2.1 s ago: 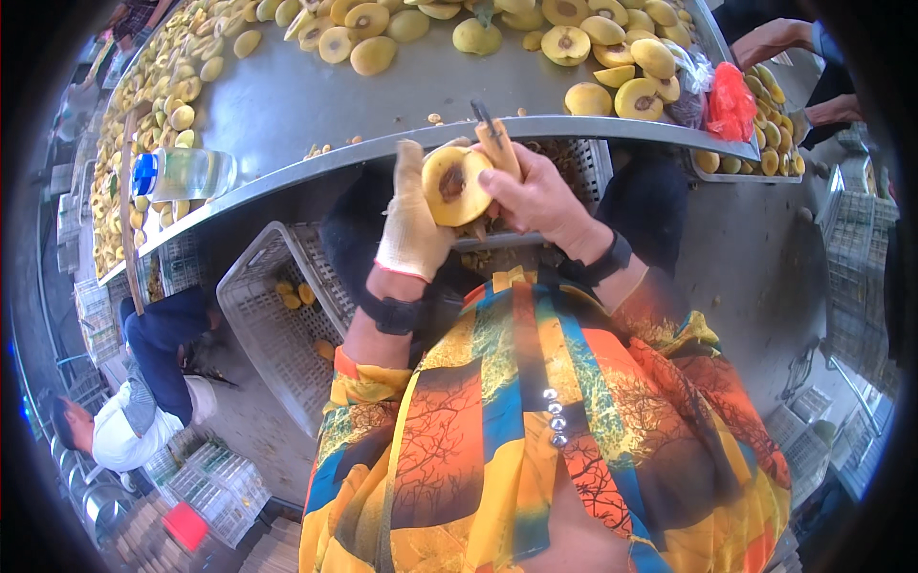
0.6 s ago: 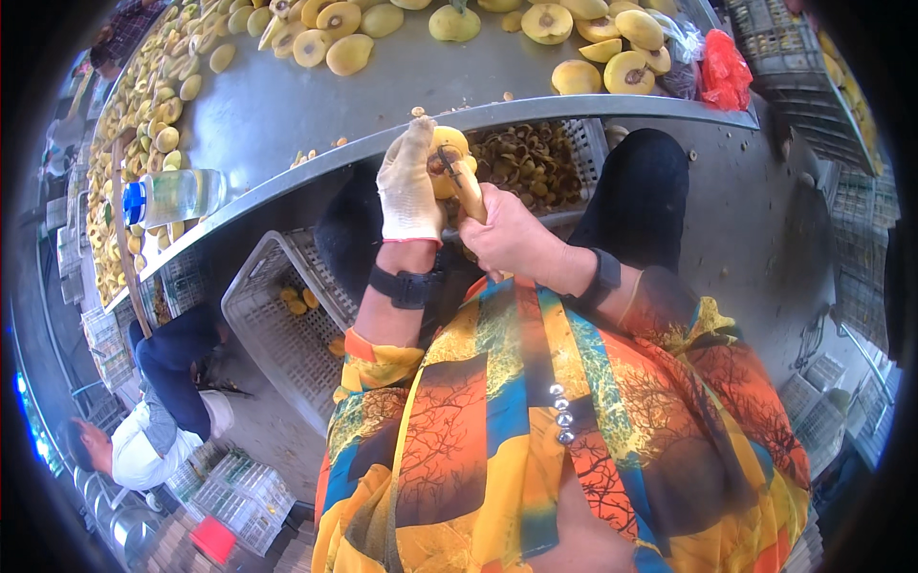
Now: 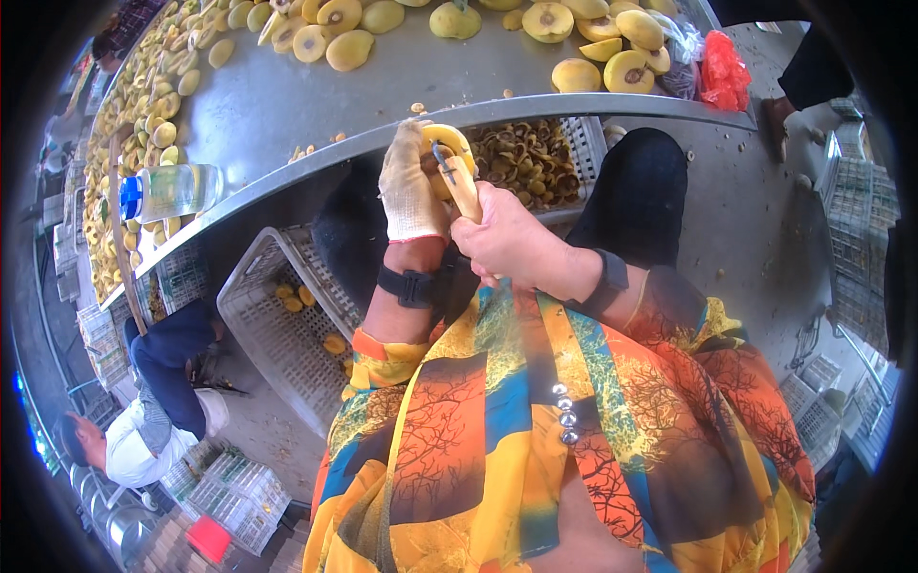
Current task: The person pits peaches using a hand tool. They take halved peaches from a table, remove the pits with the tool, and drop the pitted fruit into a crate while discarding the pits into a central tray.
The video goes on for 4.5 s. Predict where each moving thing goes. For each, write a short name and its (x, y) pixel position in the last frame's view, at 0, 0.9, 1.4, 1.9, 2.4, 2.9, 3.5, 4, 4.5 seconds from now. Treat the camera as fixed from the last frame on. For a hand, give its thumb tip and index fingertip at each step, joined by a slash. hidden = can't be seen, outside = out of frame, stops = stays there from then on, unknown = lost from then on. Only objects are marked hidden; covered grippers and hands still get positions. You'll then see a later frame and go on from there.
wooden-handled pitting tool: (460, 185) (492, 124) (489, 163) (485, 187) (471, 187) (468, 196) (459, 204) (476, 189) (488, 188)
yellow peach half: (446, 158) (466, 157) (439, 151) (466, 153) (448, 160) (462, 165) (459, 163) (441, 156) (438, 165)
left hand: (402, 124)/(436, 132) (436, 123)/(449, 123) (405, 135)/(424, 121) (439, 134)/(447, 114) (409, 129)/(437, 130) (440, 128)/(459, 138) (426, 126)/(451, 142) (389, 133)/(421, 135) (386, 131)/(420, 131)
right hand: (455, 223)/(461, 214) (477, 159)/(495, 154) (478, 187)/(507, 177) (482, 216)/(493, 201) (467, 224)/(459, 212) (460, 237)/(466, 231) (455, 243)/(460, 237) (471, 230)/(470, 222) (484, 221)/(501, 209)

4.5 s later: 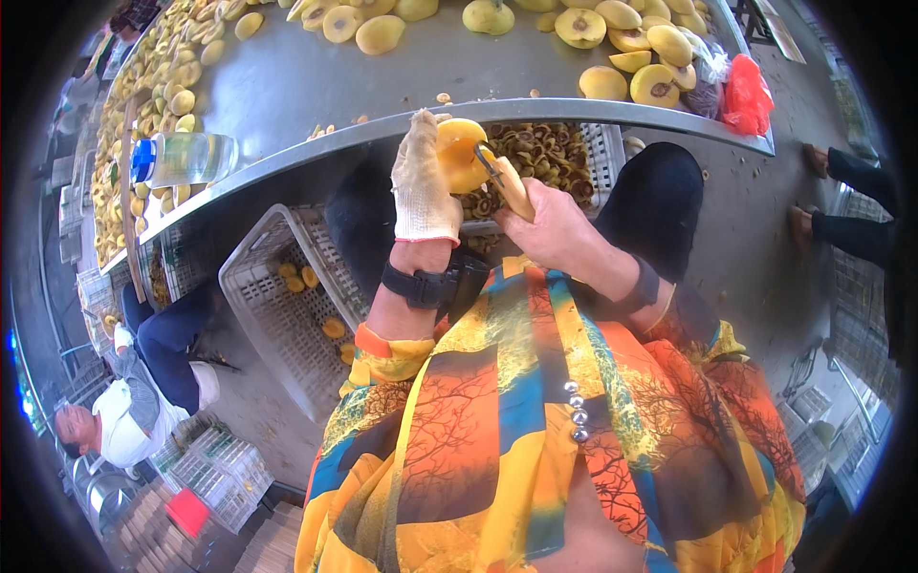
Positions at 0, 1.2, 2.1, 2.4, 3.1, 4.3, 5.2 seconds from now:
wooden-handled pitting tool: (508, 183) (549, 187) (534, 201) (539, 213) (594, 194) (573, 179) (583, 194)
yellow peach half: (460, 155) (316, 213) hidden hidden hidden hidden hidden
yellow peach half: (379, 34) (379, 34) hidden hidden (444, 131) (494, 166) (502, 175)
left hand: (412, 115)/(446, 119) (300, 185)/(303, 188) (400, 36)/(382, 16) (375, 48)/(372, 39) (412, 97)/(472, 103) (442, 127)/(505, 128) (457, 139)/(511, 143)
right hand: (501, 215)/(518, 206) (564, 203)/(548, 189) (546, 234)/(551, 211) (551, 247)/(557, 225) (580, 231)/(588, 215) (558, 208)/(577, 189) (565, 213)/(587, 203)

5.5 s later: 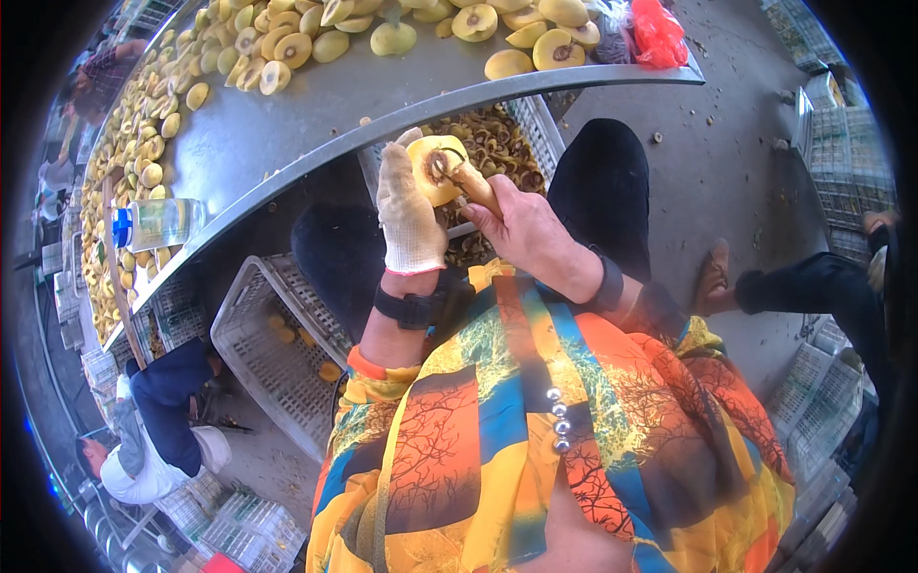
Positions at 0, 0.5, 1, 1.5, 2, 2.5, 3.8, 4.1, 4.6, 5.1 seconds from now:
wooden-handled pitting tool: (473, 183) (469, 188) (459, 192) (457, 200) (462, 197) (474, 154) (492, 145) (437, 159) (433, 187) (430, 191)
yellow peach half: (438, 169) (448, 163) (439, 164) (452, 167) (461, 165) (411, 158) hidden hidden hidden hidden
greenish-yellow peach half: (393, 39) (393, 39) (393, 39) (393, 39) (393, 39) (393, 39) (382, 63) (392, 138) (414, 153) (423, 152)
left hand: (381, 152)/(420, 136) (410, 149)/(432, 133) (400, 136)/(424, 129) (427, 129)/(444, 136) (440, 128)/(457, 134) (361, 132)/(403, 132) (350, 55)/(379, 45) (346, 128)/(378, 115) (374, 117)/(415, 121) (385, 118)/(406, 128)
right hand: (467, 210)/(493, 202) (460, 211)/(485, 207) (449, 224)/(451, 216) (448, 237)/(453, 228) (452, 235)/(462, 232) (475, 189)/(463, 194) (481, 172)/(499, 158) (430, 188)/(456, 175) (438, 210)/(449, 198) (423, 233)/(426, 228)

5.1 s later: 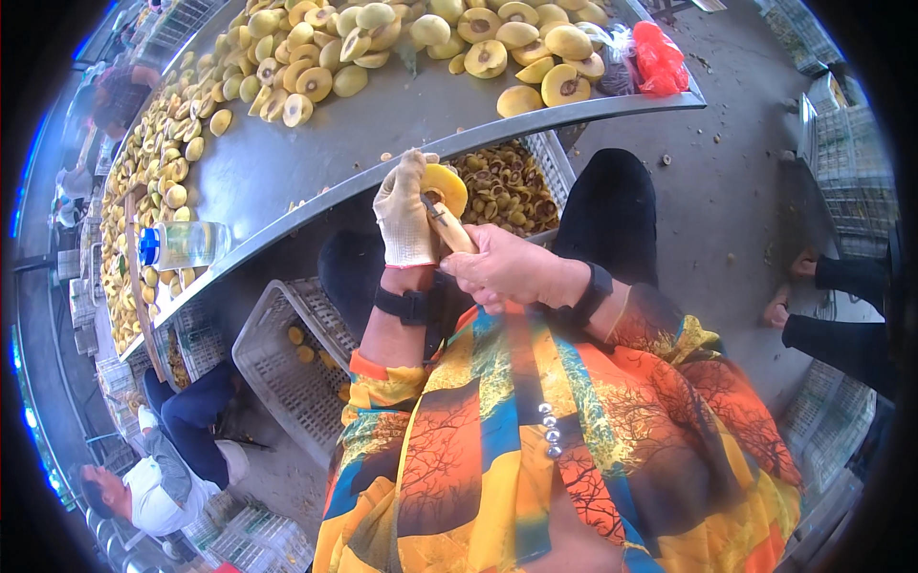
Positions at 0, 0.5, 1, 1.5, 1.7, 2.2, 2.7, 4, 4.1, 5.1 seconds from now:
wooden-handled pitting tool: (449, 228) (467, 216) (507, 214) (544, 108) (511, 131) (473, 189) (467, 202) (484, 215) (479, 212) (468, 217)
greenish-yellow peach half: (442, 191) (306, 254) hidden hidden hidden hidden hidden hidden hidden hidden
yellow peach half: (486, 59) (486, 59) (489, 56) (493, 127) (464, 135) (451, 170) (447, 182) (453, 195) (448, 195) (460, 187)
left hand: (405, 157)/(425, 165) (275, 230)/(299, 225) (502, 64)/(481, 47) (458, 146)/(485, 120) (411, 128)/(433, 103) (393, 144)/(433, 141) (432, 133)/(449, 147) (440, 137)/(470, 167) (438, 135)/(466, 167) (425, 160)/(445, 161)
right hand: (443, 267)/(445, 262) (470, 243)/(466, 244) (512, 238)/(525, 230) (538, 130)/(523, 129) (487, 145)/(477, 142) (474, 220)/(491, 205) (476, 238)/(482, 221) (487, 252)/(489, 245) (485, 247)/(485, 239) (463, 256)/(466, 246)

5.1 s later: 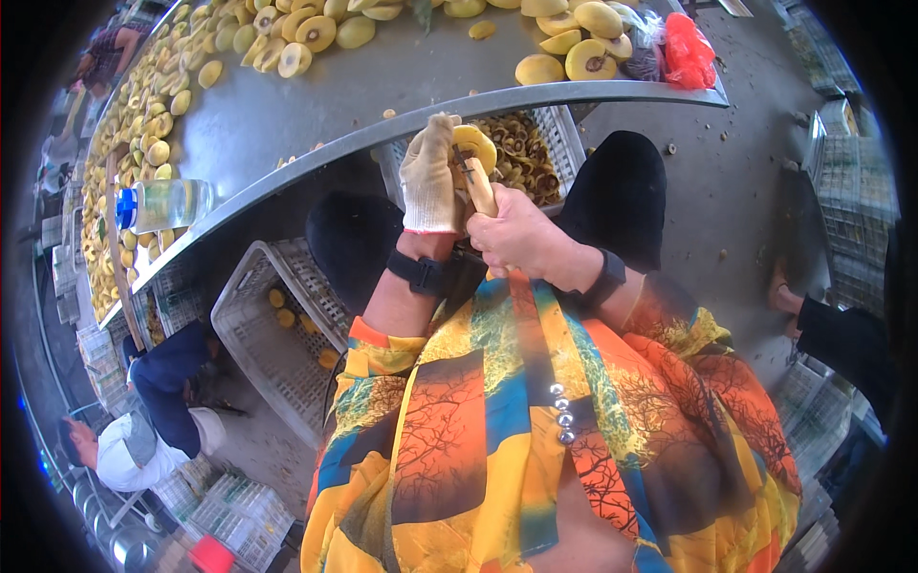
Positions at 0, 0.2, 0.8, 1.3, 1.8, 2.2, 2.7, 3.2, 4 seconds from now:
wooden-handled pitting tool: (478, 185) (472, 190) (470, 187) (464, 182) (506, 153) (490, 126) (463, 148) (501, 187) (535, 66)
yellow peach half: (470, 152) (470, 158) (462, 153) (466, 148) (408, 174) (458, 165) (455, 172) (279, 328) hidden
left hand: (436, 120)/(456, 123) (443, 117)/(472, 132) (433, 118)/(458, 123) (439, 113)/(458, 122) (366, 139)/(406, 138) (424, 133)/(446, 131) (430, 145)/(442, 137) (259, 314)/(259, 314) (370, 154)/(366, 143)
right hand: (468, 226)/(472, 216) (460, 232)/(466, 221) (459, 234)/(458, 224) (462, 220)/(458, 219) (483, 186)/(496, 167) (466, 158)/(485, 146) (458, 180)/(469, 177) (511, 199)/(514, 184) (526, 75)/(525, 55)

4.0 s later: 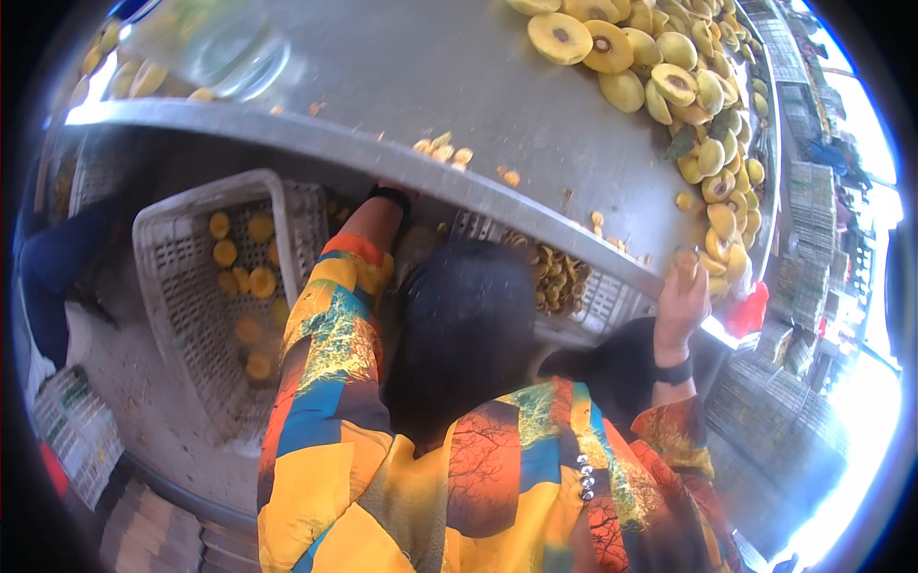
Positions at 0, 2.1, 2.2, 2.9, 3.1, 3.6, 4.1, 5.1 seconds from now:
wooden-handled pitting tool: (686, 269) (664, 249) (667, 253) (688, 326) (630, 300) (601, 263) (598, 251) (644, 457)
deep white plastic crate: (229, 294) (259, 276) (270, 260) (267, 239) stops
white plastic tray of pits: (552, 279) (552, 279) (552, 279) (552, 279) (552, 279) (527, 250) (522, 251) (534, 253)
left hand: (440, 155)/(441, 138) (340, 205)/(330, 193) (369, 193)/(357, 175) (512, 272)/(495, 252) (575, 323)/(563, 300) (498, 306)/(490, 290) (490, 314)/(479, 298) (503, 321)/(493, 292)
right hand: (673, 266)/(689, 256) (662, 255)/(674, 248) (663, 257)/(675, 250) (682, 321)/(694, 318) (629, 313)/(635, 305) (595, 279)/(599, 274) (594, 270)/(599, 236) (631, 459)/(649, 449)

